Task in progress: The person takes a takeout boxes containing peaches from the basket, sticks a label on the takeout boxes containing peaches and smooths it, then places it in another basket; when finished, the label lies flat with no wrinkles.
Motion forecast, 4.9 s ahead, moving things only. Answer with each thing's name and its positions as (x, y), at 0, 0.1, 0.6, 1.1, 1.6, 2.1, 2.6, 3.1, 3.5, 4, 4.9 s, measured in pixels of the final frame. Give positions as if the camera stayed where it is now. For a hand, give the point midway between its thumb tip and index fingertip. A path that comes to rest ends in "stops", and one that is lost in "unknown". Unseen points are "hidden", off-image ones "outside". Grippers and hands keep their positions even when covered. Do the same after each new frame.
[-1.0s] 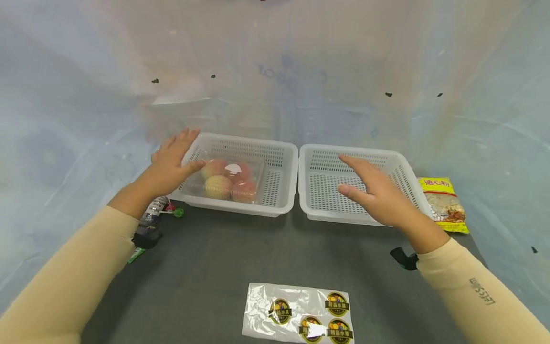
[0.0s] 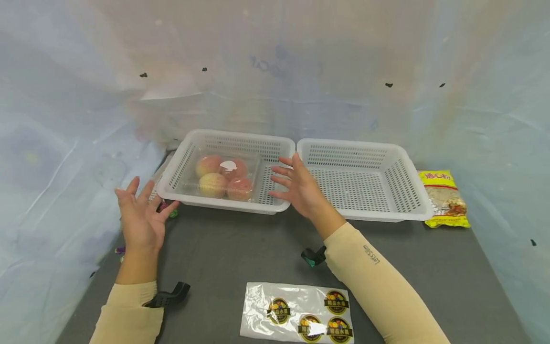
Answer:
clear plastic box of peaches: (224, 176) (224, 176) (224, 176) (224, 176) (224, 174) (224, 174) (224, 171) (227, 155) (226, 151) (237, 173) (282, 239)
left hand: (123, 181) (122, 187) (147, 197) (178, 193) (181, 195) (181, 195) (181, 196) (180, 195) stops
right hand: (281, 155) (276, 155) (265, 149) (248, 163) (249, 168) (251, 165) (252, 163) (257, 152) (261, 152) (284, 171) (327, 235)

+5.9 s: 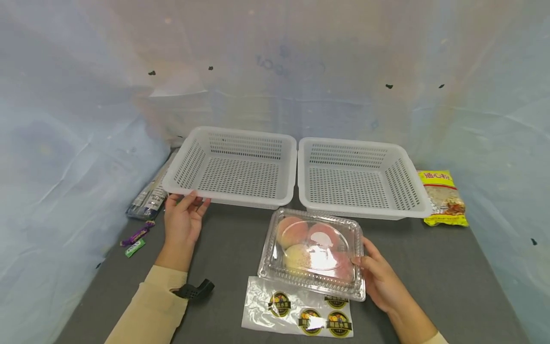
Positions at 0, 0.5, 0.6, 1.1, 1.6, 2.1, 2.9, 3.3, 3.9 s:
white label backing sheet: (297, 307) (297, 307) (297, 307) (297, 307) (297, 307) (303, 311) (312, 307) (301, 289) (303, 247)
round black and gold label: (279, 304) (279, 304) (279, 304) (279, 304) (279, 304) (285, 310) (303, 310) (293, 285) (292, 241)
left hand: (185, 189) (184, 192) (181, 193) (194, 208) (227, 256) (248, 283) (272, 295) (268, 262) (263, 224)
right hand: (348, 248) (351, 242) (354, 242) (369, 234) (371, 234) (367, 231) (365, 216) (359, 212) (344, 216)

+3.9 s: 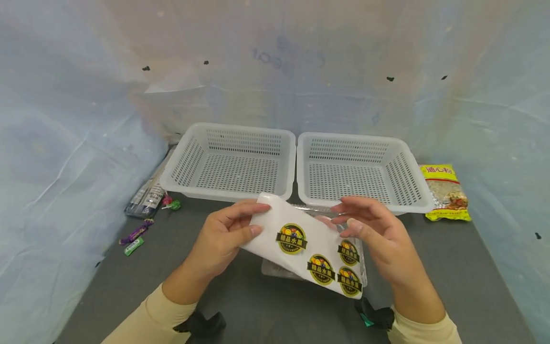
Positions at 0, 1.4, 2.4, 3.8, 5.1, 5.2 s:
white label backing sheet: (302, 246) (301, 238) (318, 310) (307, 312) stops
round black and gold label: (291, 239) (299, 223) (343, 218) (317, 225) (321, 234) (321, 234)
left hand: (261, 222) (265, 220) (273, 304) (307, 223) (311, 228) (311, 227)
right hand: (344, 213) (308, 223) (349, 217) (323, 225) (323, 231) (323, 230)

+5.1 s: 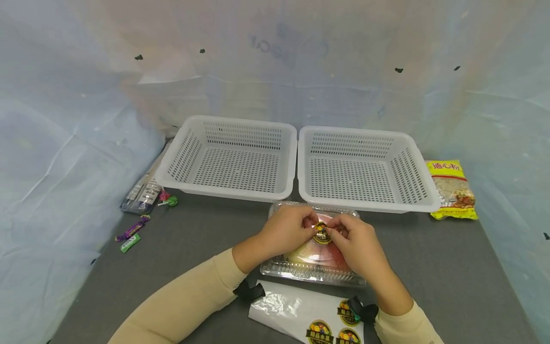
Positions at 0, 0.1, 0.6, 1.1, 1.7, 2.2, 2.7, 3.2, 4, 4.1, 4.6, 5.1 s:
clear plastic box of peaches: (315, 244) (315, 244) (315, 244) (315, 244) (315, 244) (315, 244) (315, 244) (315, 244) (317, 243) (318, 244) (321, 244) (326, 254)
round black and gold label: (322, 233) (322, 233) (323, 234) (323, 233) (323, 233) (323, 233) (323, 233) (323, 233) (328, 234) (329, 234) (332, 234) (336, 242)
left hand: (312, 228) (312, 226) (316, 245) (311, 261) (299, 260) (272, 227) (258, 223) (257, 222) (266, 222) (271, 225) (282, 225) (286, 233)
right hand: (324, 231) (324, 230) (325, 235) (330, 247) (339, 247) (348, 226) (361, 202) (423, 185) (431, 204) (422, 202) (417, 200) (416, 201)

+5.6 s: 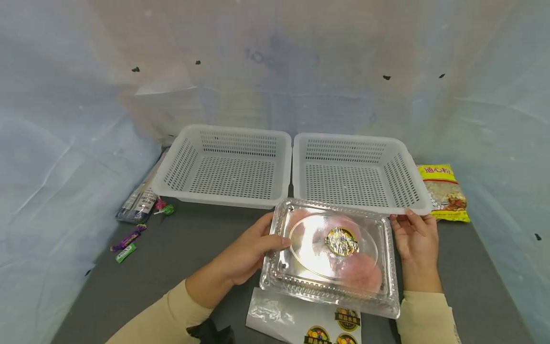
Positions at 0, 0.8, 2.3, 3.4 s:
clear plastic box of peaches: (331, 255) (337, 190) (351, 175) (358, 180)
round black and gold label: (341, 242) (344, 176) (361, 167) (365, 171)
left hand: (284, 227) (293, 175) (320, 163) (311, 163)

